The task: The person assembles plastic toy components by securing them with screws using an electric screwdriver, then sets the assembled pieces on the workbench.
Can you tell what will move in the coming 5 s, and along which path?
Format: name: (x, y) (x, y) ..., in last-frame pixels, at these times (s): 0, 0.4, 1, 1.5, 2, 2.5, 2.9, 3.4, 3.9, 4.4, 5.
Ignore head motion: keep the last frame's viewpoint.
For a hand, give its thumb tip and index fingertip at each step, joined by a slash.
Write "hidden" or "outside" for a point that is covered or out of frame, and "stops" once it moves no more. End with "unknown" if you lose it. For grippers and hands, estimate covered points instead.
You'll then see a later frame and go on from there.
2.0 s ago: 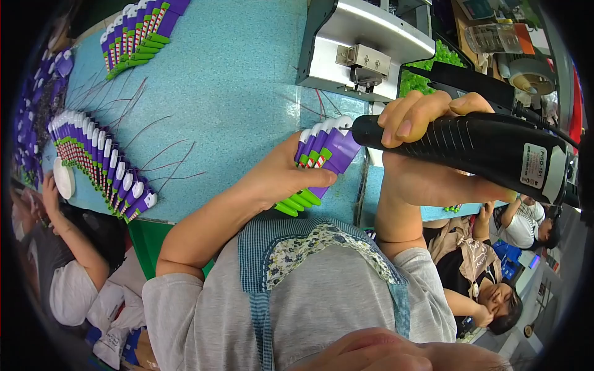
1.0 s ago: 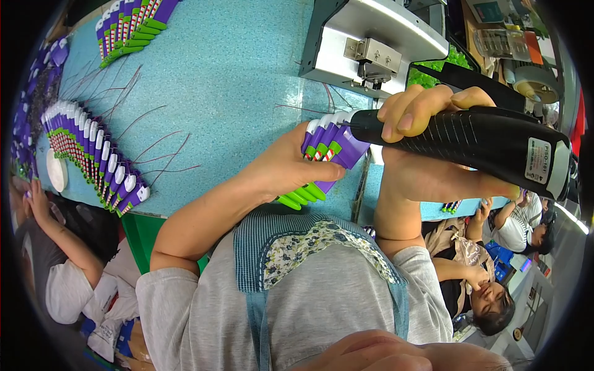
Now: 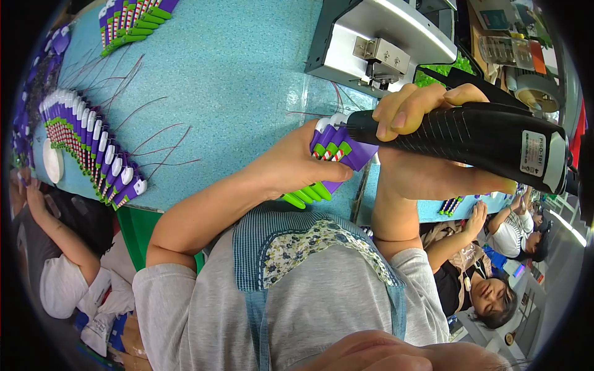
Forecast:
black electric screwdriver: (464, 135) (505, 100) (484, 123) (456, 159) (497, 223) (512, 102) (499, 145) (498, 120) (490, 145) (484, 122) (478, 139)
bunch of purple-green toy wings: (334, 156) (343, 152) (343, 152) (334, 164) (329, 153) (317, 142) (319, 147) (320, 143) (321, 144) (319, 142) (314, 137)
left hand: (355, 175)/(350, 143) (355, 172)/(344, 137) (359, 172)/(351, 138) (355, 186)/(346, 148) (345, 176)/(332, 125) (338, 167)/(331, 147) (337, 175)/(332, 153) (339, 166)/(331, 148) (342, 171)/(334, 146) (339, 170)/(332, 144) (336, 163)/(331, 139)
right hand: (505, 204)/(460, 86) (544, 190)/(525, 59) (538, 196)/(504, 69) (507, 228)/(458, 101) (516, 292)/(543, 194) (539, 179)/(516, 56) (527, 236)/(510, 90) (542, 205)/(521, 68) (524, 226)/(504, 90) (525, 205)/(493, 69) (518, 217)/(475, 80)

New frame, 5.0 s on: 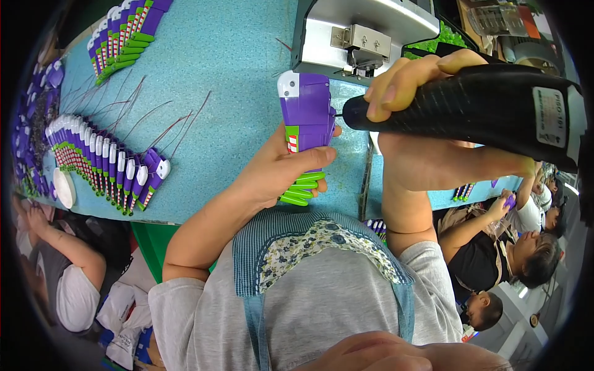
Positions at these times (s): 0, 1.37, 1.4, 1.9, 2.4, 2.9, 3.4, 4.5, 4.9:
black electric screwdriver: (469, 108) (449, 120) (449, 120) (484, 122) (438, 107) (439, 115) (485, 119) (479, 141) (486, 104)
bunch of purple-green toy wings: (306, 132) (300, 138) (300, 139) (247, 84) outside outside outside hidden hidden
bunch of purple-green toy wings: (143, 24) (143, 24) (143, 24) (143, 24) (143, 24) (152, 2) (192, 33) (320, 153) (325, 146)
left hand: (334, 155)/(328, 132) (330, 158)/(322, 137) (330, 159)/(321, 137) (284, 124)/(267, 84) outside (164, 14)/(127, 2) (206, 43)/(185, 40) (338, 172)/(327, 128) (343, 165)/(331, 129)
right hand: (527, 188)/(452, 44) (507, 191)/(420, 68) (505, 192)/(419, 70) (539, 187)/(486, 55) (479, 148)/(403, 72) (486, 148)/(416, 75) (520, 176)/(468, 63) (526, 218)/(489, 73) (543, 190)/(507, 55)

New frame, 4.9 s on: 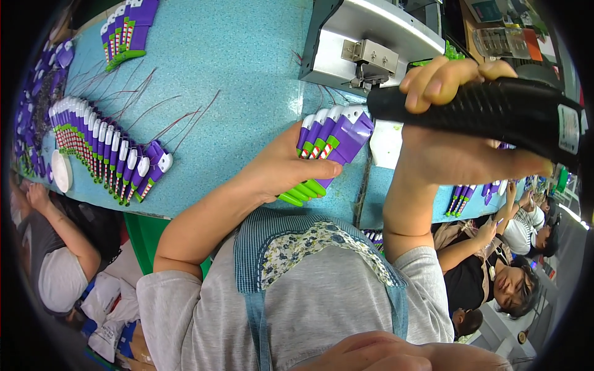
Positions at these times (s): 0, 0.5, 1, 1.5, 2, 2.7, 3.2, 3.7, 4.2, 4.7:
black electric screwdriver: (483, 109) (463, 112) (461, 110) (480, 90) (447, 111) (473, 147) (482, 99) (473, 116) (479, 102) (454, 93)
bunch of purple-green toy wings: (328, 150) (329, 150) (334, 150) (339, 143) (335, 154) (329, 136) (317, 143) (320, 146) (321, 139) (318, 134)
left hand: (344, 168)/(334, 135) (347, 169)/(338, 135) (349, 168)/(339, 136) (353, 164)/(340, 131) (358, 173)/(348, 139) (347, 163)/(333, 124) (341, 167)/(333, 153) (343, 172)/(331, 144) (342, 158)/(339, 154) (342, 154)/(332, 145)
right hand: (536, 191)/(501, 63) (520, 182)/(459, 57) (522, 175)/(456, 62) (548, 175)/(506, 37) (505, 172)/(427, 61) (518, 211)/(477, 94) (537, 185)/(500, 51) (527, 194)/(479, 61) (539, 191)/(493, 47) (510, 154)/(441, 45)

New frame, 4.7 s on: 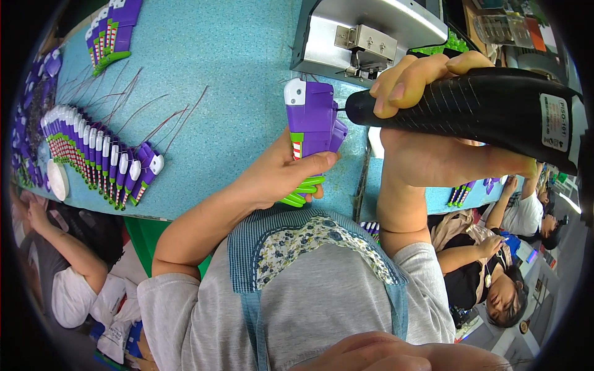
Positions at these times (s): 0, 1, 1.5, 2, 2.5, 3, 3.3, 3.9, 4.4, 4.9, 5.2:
black electric screwdriver: (471, 109) (471, 111) (489, 69) (467, 107) (506, 127) (488, 108) (482, 102) (475, 107) (474, 103) (480, 118) (492, 138)
bunch of purple-green toy wings: (312, 137) (300, 126) (293, 126) (295, 125) (237, 66) outside outside stops
bunch of purple-green toy wings: (111, 33) (111, 33) (111, 33) (111, 33) (111, 33) (111, 33) (121, 10) (124, 5) outside outside (169, 13)
left hand: (338, 159)/(329, 146) (331, 141)/(324, 136) (324, 137)/(333, 131) (331, 137)/(331, 140) (285, 80)/(278, 73) outside outside (141, 8)/(108, 16) (133, 2)/(100, 8) (141, 4)/(94, 5) (177, 40)/(118, 12)
right hand: (524, 189)/(462, 48) (524, 192)/(459, 55) (556, 166)/(493, 6) (527, 188)/(459, 47) (566, 217)/(549, 53) (544, 174)/(493, 50) (537, 161)/(478, 47) (532, 155)/(469, 50) (528, 151)/(463, 45) (526, 163)/(467, 58) (531, 186)/(487, 80)

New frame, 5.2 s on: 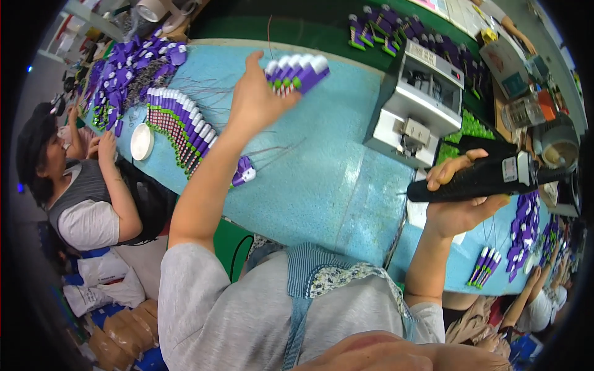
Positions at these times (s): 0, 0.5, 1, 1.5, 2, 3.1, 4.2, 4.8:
black electric screwdriver: (475, 178) (479, 181) (482, 156) (468, 182) (473, 152) (456, 163) (449, 166) (463, 167)
bunch of purple-green toy wings: (292, 78) (321, 185) (361, 205) (364, 206) (369, 199) (371, 203) (374, 203) (382, 201)
left hand: (295, 99)/(259, 57) (322, 205)/(306, 169) (371, 214)/(367, 193) (376, 214)/(368, 194) (379, 210)/(377, 188) (385, 211)/(379, 193) (391, 213)/(390, 196) (391, 212)/(383, 189)
right hand: (510, 206)/(470, 143) (514, 222)/(479, 145) (526, 210)/(480, 115) (509, 240)/(467, 140) (526, 206)/(473, 115) (510, 208)/(450, 124) (498, 207)/(440, 129) (521, 212)/(466, 123)

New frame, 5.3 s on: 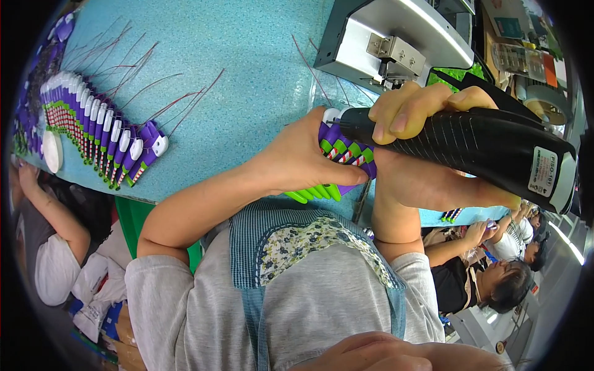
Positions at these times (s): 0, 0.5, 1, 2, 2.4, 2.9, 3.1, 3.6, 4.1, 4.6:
black electric screwdriver: (464, 145) (497, 196) (523, 146) (514, 120) (514, 139) (503, 117) (514, 101) (504, 136) (515, 114) (500, 138)
bunch of purple-green toy wings: (343, 156) (350, 137) (323, 140) (322, 135) (327, 137) (327, 139) (326, 137) (322, 133) (322, 129) (321, 128)
left hand: (363, 179)/(341, 133) (368, 168)/(348, 125) (337, 169)/(331, 136) (342, 169)/(330, 129) (342, 171)/(334, 134) (343, 172)/(336, 131) (342, 171)/(335, 132) (341, 167)/(334, 128) (346, 162)/(344, 139) (347, 163)/(350, 140)
right hand: (510, 219)/(469, 89) (515, 275)/(519, 148) (551, 231)/(555, 106) (553, 238)/(555, 82) (544, 252)/(556, 98) (539, 230)/(521, 66) (557, 202)/(538, 49) (532, 248)/(514, 82) (553, 246)/(559, 84) (539, 241)/(513, 86)

